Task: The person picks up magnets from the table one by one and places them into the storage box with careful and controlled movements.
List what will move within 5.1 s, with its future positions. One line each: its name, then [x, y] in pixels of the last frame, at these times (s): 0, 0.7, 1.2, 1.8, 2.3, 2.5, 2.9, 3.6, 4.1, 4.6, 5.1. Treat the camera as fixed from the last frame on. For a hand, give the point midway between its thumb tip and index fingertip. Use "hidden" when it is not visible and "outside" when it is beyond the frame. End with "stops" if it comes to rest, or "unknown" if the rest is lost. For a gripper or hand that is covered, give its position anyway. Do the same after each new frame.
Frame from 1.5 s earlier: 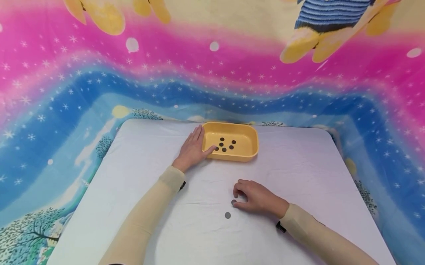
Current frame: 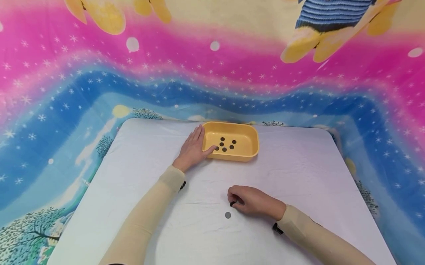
small dark round magnet: [232, 204] [232, 203] [234, 192] [236, 178] [238, 166] [239, 161] [238, 153] [236, 147] [235, 148] stops

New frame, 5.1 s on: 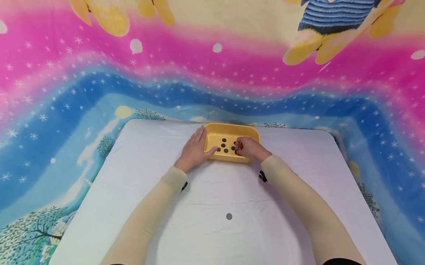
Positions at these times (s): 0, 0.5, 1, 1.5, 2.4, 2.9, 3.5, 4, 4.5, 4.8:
right hand: [240, 151] [240, 151] [240, 150] [239, 145] [239, 156] [236, 173] [235, 191] [232, 209] [232, 217] [232, 217]

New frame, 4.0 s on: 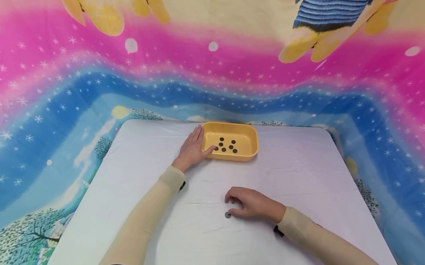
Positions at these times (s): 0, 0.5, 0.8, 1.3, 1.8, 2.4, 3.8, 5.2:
small dark round magnet: [228, 215] [228, 215] [228, 215] [227, 215] [227, 217] [228, 212] [238, 148] [238, 145]
right hand: [230, 208] [230, 216] [230, 216] [229, 217] [230, 219] [230, 213] [241, 150] [241, 145]

